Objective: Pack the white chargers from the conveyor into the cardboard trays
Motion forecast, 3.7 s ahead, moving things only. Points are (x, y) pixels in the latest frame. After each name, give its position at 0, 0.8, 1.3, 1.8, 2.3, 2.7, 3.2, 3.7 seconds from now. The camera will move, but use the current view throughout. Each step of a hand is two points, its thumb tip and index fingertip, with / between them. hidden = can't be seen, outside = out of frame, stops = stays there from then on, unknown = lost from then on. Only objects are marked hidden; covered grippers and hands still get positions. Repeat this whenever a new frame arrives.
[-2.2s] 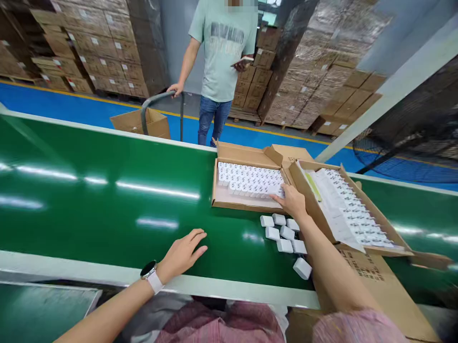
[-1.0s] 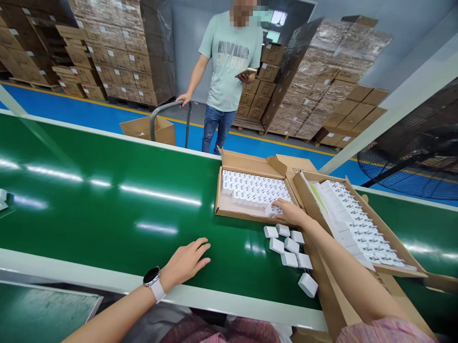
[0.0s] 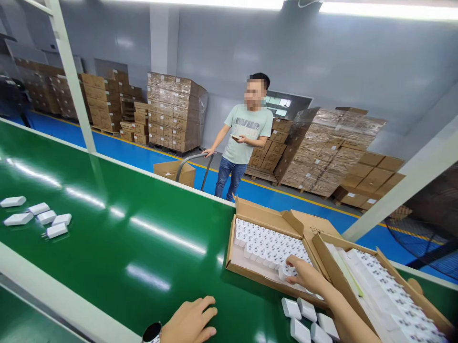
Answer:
left hand: (214, 335)/(218, 320) (213, 326)/(214, 317) (212, 326)/(213, 317) (204, 318)/(210, 313) (204, 319)/(209, 313) (205, 317)/(208, 314) (204, 319)/(207, 317) (205, 319)/(206, 317)
right hand: (289, 282)/(288, 273) (239, 257)/(239, 247) (245, 253)/(243, 246) (304, 276)/(307, 273) unknown

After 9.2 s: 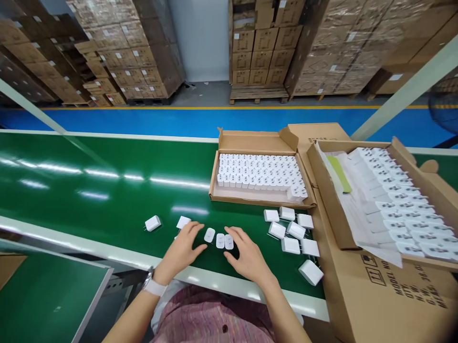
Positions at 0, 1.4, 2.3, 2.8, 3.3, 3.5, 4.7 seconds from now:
white charger: (291, 246) (291, 246) (291, 246) (291, 246) (291, 246) (291, 246) (296, 254)
white charger: (229, 242) (265, 247) (268, 251) (256, 252) (255, 246) hidden hidden
white charger: (210, 235) (238, 228) hidden hidden hidden hidden hidden
left hand: (202, 246)/(205, 229) (239, 216)/(243, 222) (240, 221)/(251, 219) unknown
right hand: (231, 252)/(224, 231) (264, 246)/(266, 238) (242, 251)/(251, 237) (237, 253)/(243, 237) (241, 249)/(243, 231) (264, 262)/(266, 234) (287, 269)/(290, 255)

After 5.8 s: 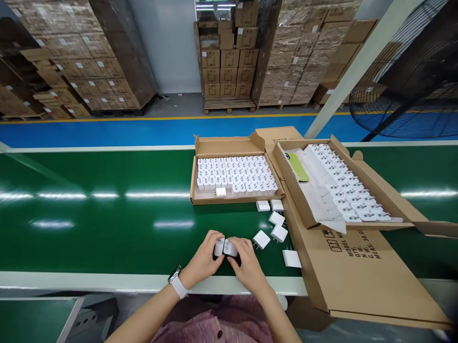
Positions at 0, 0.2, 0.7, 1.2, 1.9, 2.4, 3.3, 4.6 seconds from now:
white charger: (219, 247) (216, 253) (230, 249) (219, 249) (232, 251) (226, 252) (241, 249) (221, 198)
white charger: (230, 248) (233, 250) (243, 250) (228, 250) (240, 251) (234, 252) (250, 251) (220, 207)
white charger: (291, 258) (291, 258) (291, 258) (291, 258) (279, 259) (253, 253) (270, 259) (218, 226)
white charger: (261, 239) (266, 239) (254, 253) (238, 253) (252, 251) (243, 253) (259, 253) (219, 217)
left hand: (220, 257)/(226, 240) (219, 263)/(224, 245) (237, 261)/(238, 246) (232, 264)/(228, 248) (241, 264)/(244, 247) (237, 268)/(238, 242) (231, 191)/(230, 188) (214, 193)/(225, 207)
right hand: (238, 259)/(229, 245) (269, 260)/(248, 239) (251, 259)/(244, 247) (231, 259)/(227, 249) (286, 267)/(267, 252) (254, 264)/(257, 250) (257, 260)/(254, 246) (255, 243)/(260, 226)

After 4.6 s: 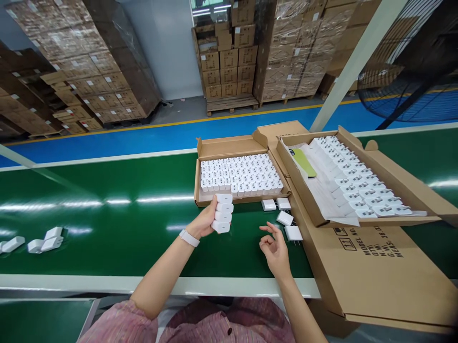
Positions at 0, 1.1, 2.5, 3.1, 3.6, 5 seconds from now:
white charger: (293, 233) hidden (275, 237) (283, 240) (258, 242) hidden
left hand: (217, 194)/(229, 208) (274, 214)/(276, 212) (237, 203)/(244, 200) (279, 229)/(286, 213) (253, 255)/(259, 233) (193, 245)/(192, 222)
right hand: (262, 243)/(266, 225) (281, 241)/(279, 224) (271, 240)/(277, 232) (277, 240)/(287, 234) (257, 255)/(256, 234) (240, 252)/(235, 234)

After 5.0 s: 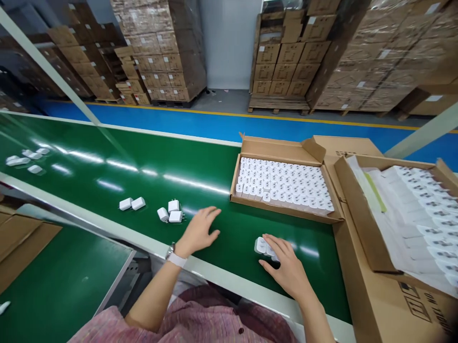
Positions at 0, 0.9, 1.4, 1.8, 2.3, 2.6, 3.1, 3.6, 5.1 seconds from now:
white charger: (175, 216) (205, 225) (213, 227) (231, 243) (242, 243) hidden hidden hidden hidden
white charger: (173, 205) (173, 205) (173, 205) (205, 218) (235, 243) hidden hidden hidden hidden
white charger: (163, 214) (163, 214) hidden hidden hidden hidden (237, 243) hidden hidden
left hand: (216, 234)/(221, 212) (194, 238)/(210, 227) (212, 231)/(209, 227) (212, 223)/(207, 216) (235, 262)/(242, 234) (251, 258)/(249, 241) (235, 217)/(239, 226) (244, 244)/(241, 219) (241, 195)/(249, 187)
right hand: (262, 259)/(260, 239) (245, 258)/(242, 241) (245, 255)/(243, 243) (247, 255)/(246, 243) (253, 260)/(252, 243) (257, 257)/(256, 245) (265, 240)/(267, 233) (268, 208)/(262, 204) (270, 214)/(276, 214)

